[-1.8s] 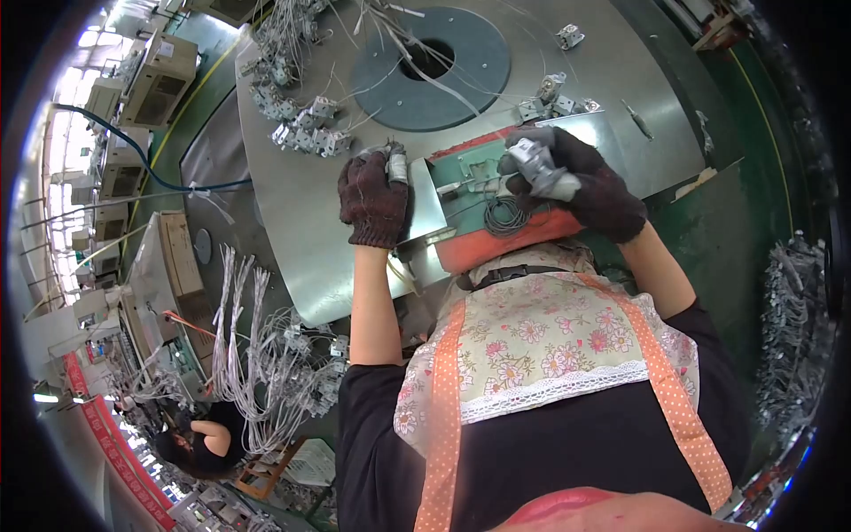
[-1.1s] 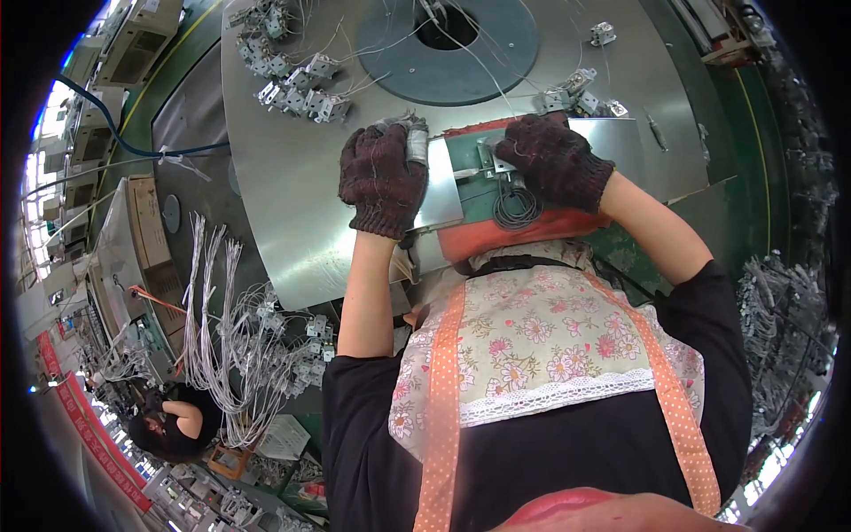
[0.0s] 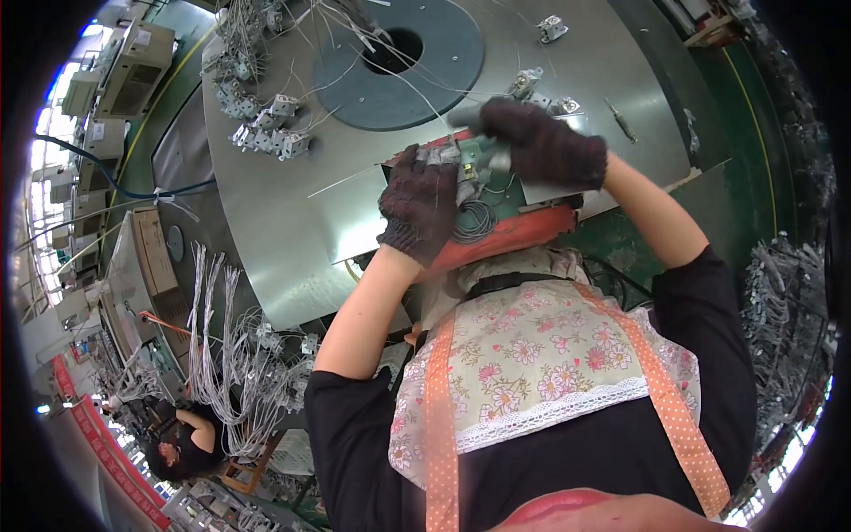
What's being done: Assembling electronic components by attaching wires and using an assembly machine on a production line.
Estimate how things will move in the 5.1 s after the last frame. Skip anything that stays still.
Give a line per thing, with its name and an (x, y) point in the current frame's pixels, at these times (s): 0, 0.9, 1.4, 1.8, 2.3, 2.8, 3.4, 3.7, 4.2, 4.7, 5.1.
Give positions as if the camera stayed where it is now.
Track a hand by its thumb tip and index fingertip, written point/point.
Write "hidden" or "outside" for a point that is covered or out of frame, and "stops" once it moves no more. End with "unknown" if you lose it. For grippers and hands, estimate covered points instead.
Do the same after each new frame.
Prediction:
metal thermostat with capillary wire: (448, 162) (434, 161) (431, 157) (433, 153) (431, 155) (427, 151) (428, 150) (433, 152) (387, 163) (343, 176) (311, 187)
metal thermostat with capillary wire: (540, 102) (520, 86) (600, 73) (561, 106) (572, 114) (576, 132) (564, 131) (583, 115) (487, 165) (469, 178) (462, 170)
left hand: (456, 184)/(451, 151) (460, 185)/(446, 147) (456, 185)/(443, 146) (461, 183)/(445, 143) (461, 184)/(443, 149) (452, 180)/(442, 149) (456, 180)/(435, 154) (460, 181)/(442, 149) (324, 175)/(321, 163) (355, 143)/(332, 115) (473, 183)/(466, 158)
right hand: (486, 161)/(469, 126) (531, 95)/(517, 61) (600, 49)/(586, 47) (546, 129)/(531, 101) (593, 105)/(524, 76) (573, 154)/(528, 88) (569, 157)/(526, 90) (606, 133)/(553, 89) (504, 187)/(482, 149) (495, 184)/(483, 166) (480, 202)/(459, 150)

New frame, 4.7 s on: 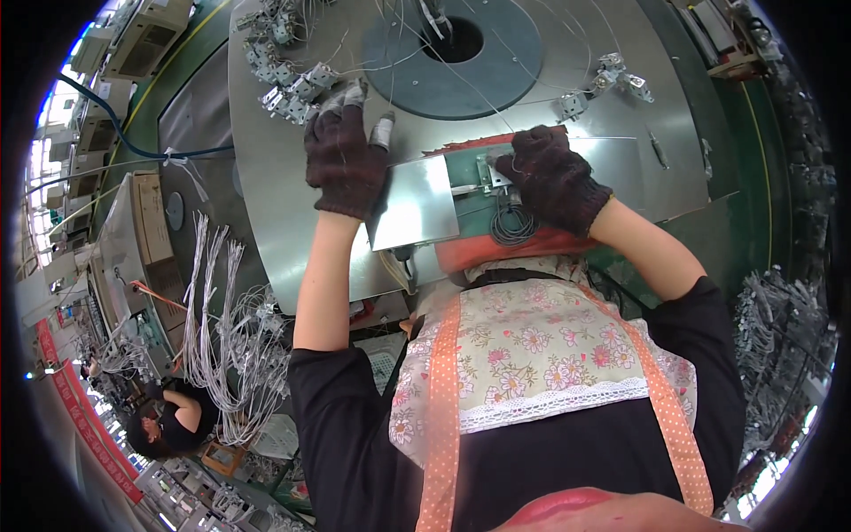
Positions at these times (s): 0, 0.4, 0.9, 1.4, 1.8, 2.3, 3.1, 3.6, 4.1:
metal thermostat with capillary wire: (368, 157) (333, 165) stops
metal thermostat with capillary wire: (496, 174) (492, 166) (473, 153) (461, 154) (459, 150) (456, 148) hidden hidden hidden
metal thermostat with capillary wire: (602, 81) (602, 81) (586, 79) (655, 94) (665, 201) (610, 144) (586, 157) (622, 130) (592, 102)
left hand: (387, 125)/(368, 94) (500, 180)/(495, 155) (495, 183)/(479, 145) (481, 186)/(465, 149) (479, 184)/(468, 145) (476, 181)/(465, 143) (478, 184)/(454, 158) (487, 155)/(481, 149) (478, 168)/(467, 158)
right hand: (520, 184)/(511, 165) (503, 199)/(490, 146) (582, 81)/(571, 53) (637, 110)/(624, 70) (682, 151)/(619, 117) (604, 114)/(559, 93) (580, 154)/(554, 104) (608, 147)/(594, 113) (604, 113)/(590, 107)

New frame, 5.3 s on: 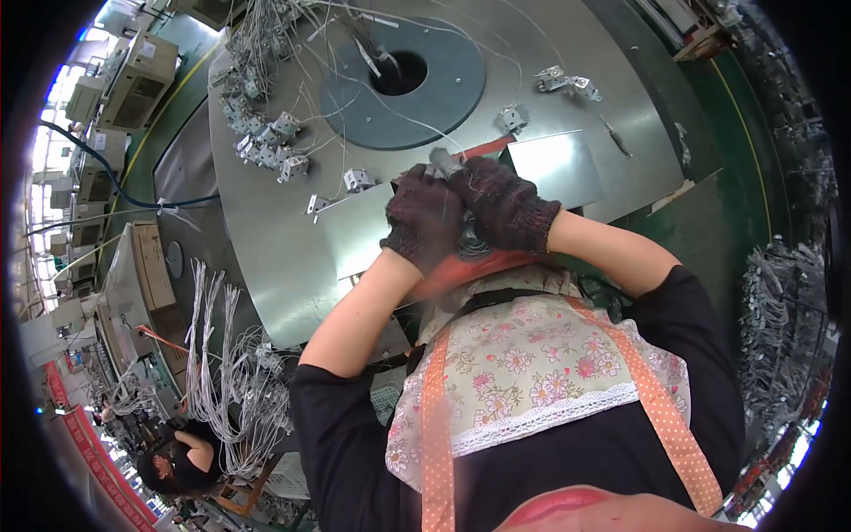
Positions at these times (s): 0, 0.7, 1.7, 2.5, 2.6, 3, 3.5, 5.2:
metal thermostat with capillary wire: (513, 118) (522, 115) (590, 164) (522, 150) (519, 149) (528, 151) (531, 164) (452, 193)
left hand: (463, 205)/(460, 183) (465, 202)/(444, 170) (463, 202)/(448, 164) (457, 199)/(450, 176) (459, 197)/(450, 175) (458, 201)/(458, 186) (453, 205)/(461, 182) (345, 174)/(334, 164)
right hand: (468, 208)/(452, 173) (525, 122)/(522, 100) (630, 177)/(572, 120) (539, 165)/(495, 126) (538, 164)/(496, 127) (562, 173)/(495, 114) (561, 190)/(497, 127) (483, 195)/(460, 181)

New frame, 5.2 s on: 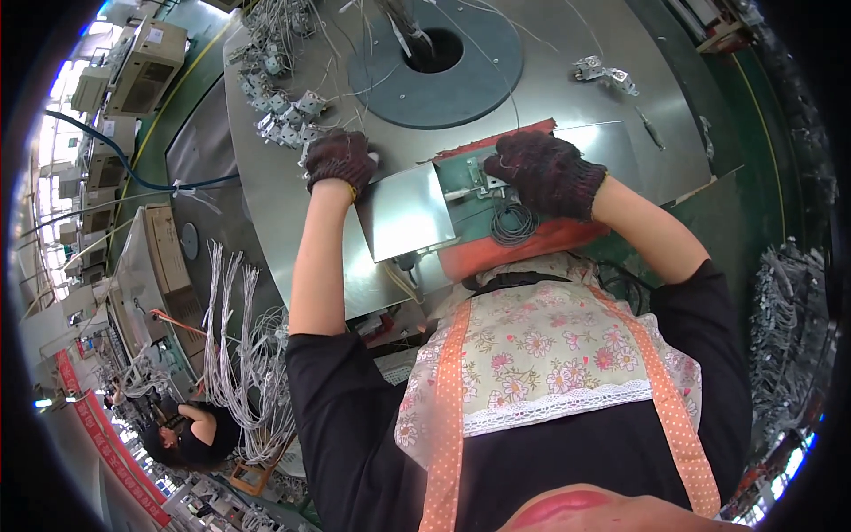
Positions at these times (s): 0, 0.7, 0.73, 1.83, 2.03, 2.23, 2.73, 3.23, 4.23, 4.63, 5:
metal thermostat with capillary wire: (487, 177) (481, 175) (488, 169) (474, 157) (477, 156) (473, 155) (473, 156) (468, 154) (471, 154) (453, 131) (421, 146)
metal thermostat with capillary wire: (620, 81) (620, 81) (620, 81) (581, 73) (596, 84) (651, 74) (724, 179) (642, 140) (678, 135) (594, 142) (493, 178)
left hand: (371, 154)/(359, 143) (477, 181)/(472, 155) (484, 188)/(486, 160) (502, 189)/(484, 152) (502, 188)/(484, 151) (502, 187)/(483, 149) (500, 187)/(487, 149) (494, 186)/(482, 146) (498, 184)/(476, 151) (472, 144)/(458, 122) (366, 153)/(353, 143)
right hand: (518, 181)/(496, 165) (504, 192)/(482, 149) (504, 193)/(482, 140) (589, 80)/(587, 51) (604, 87)/(594, 73) (651, 74)/(634, 62) (735, 182)/(691, 121) (657, 124)/(590, 99) (690, 146)/(627, 108) (594, 151)/(573, 120) (513, 182)/(497, 170)

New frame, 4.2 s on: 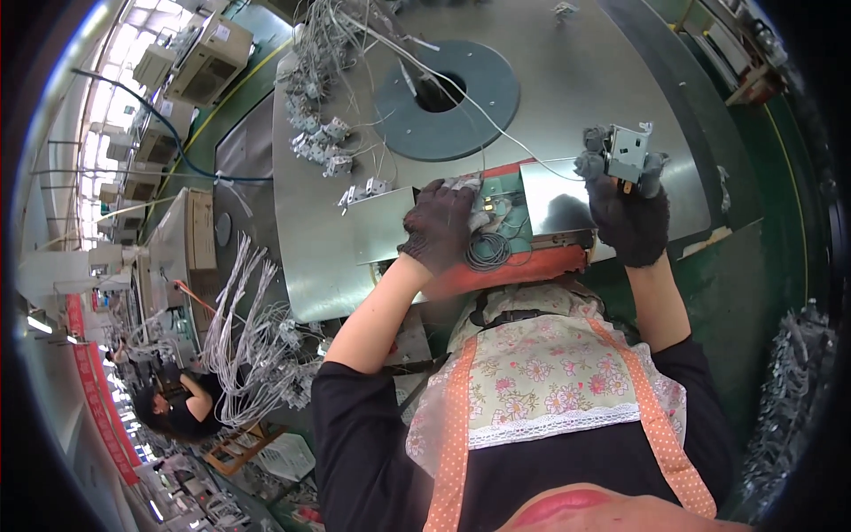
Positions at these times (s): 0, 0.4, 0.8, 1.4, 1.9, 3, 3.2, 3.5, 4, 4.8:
metal thermostat with capillary wire: (464, 185) (450, 163) (420, 173) (370, 191) stops
metal thermostat with capillary wire: (626, 153) (549, 168) (475, 206) (474, 193) (481, 196) (484, 199) (476, 196) (479, 190) (473, 186) (466, 183)
metal thermostat with capillary wire: (565, 11) (565, 11) (565, 11) (565, 11) (565, 11) (565, 11) (565, 11) (565, 11) (632, 130) (635, 193)
left hand: (486, 214)/(470, 183) (465, 176)/(458, 157) (383, 177)/(374, 167) (483, 220)/(481, 204) (487, 223)/(487, 208) (492, 230)/(489, 209) (492, 224)/(486, 197) (495, 220)/(487, 191) (492, 215)/(481, 182) (489, 211)/(478, 177)
right hand: (649, 166)/(587, 136) (555, 179)/(541, 151) (496, 212)/(482, 200) (484, 232)/(468, 183) (484, 14)/outside outside outside (480, 7)/outside (629, 138)/(633, 119) (667, 219)/(627, 172)

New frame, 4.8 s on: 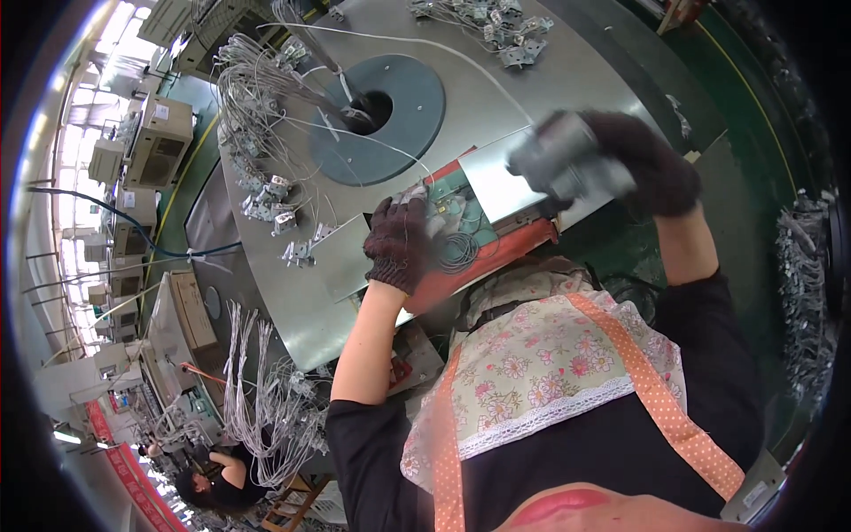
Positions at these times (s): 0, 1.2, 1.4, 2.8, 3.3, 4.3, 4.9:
metal thermostat with capillary wire: (414, 198) (421, 195) (423, 193) (317, 240) stops
metal thermostat with capillary wire: (565, 160) (489, 132) (490, 139) (446, 213) (435, 207) (418, 205) (414, 201)
metal thermostat with capillary wire: (516, 57) (516, 57) (516, 57) (516, 57) (516, 57) (617, 69) (509, 113)
left hand: (443, 218)/(423, 188) (449, 220)/(430, 190) (447, 217)/(429, 194) (379, 209)/(364, 190) (447, 224)/(433, 197) (448, 223)/(426, 193) (443, 222)/(423, 194)
right hand: (604, 176)/(548, 141) (500, 151)/(463, 106) (487, 161)/(459, 109) (451, 220)/(431, 200) (451, 198)/(424, 173) (610, 86)/(601, 62) (527, 92)/(480, 91)

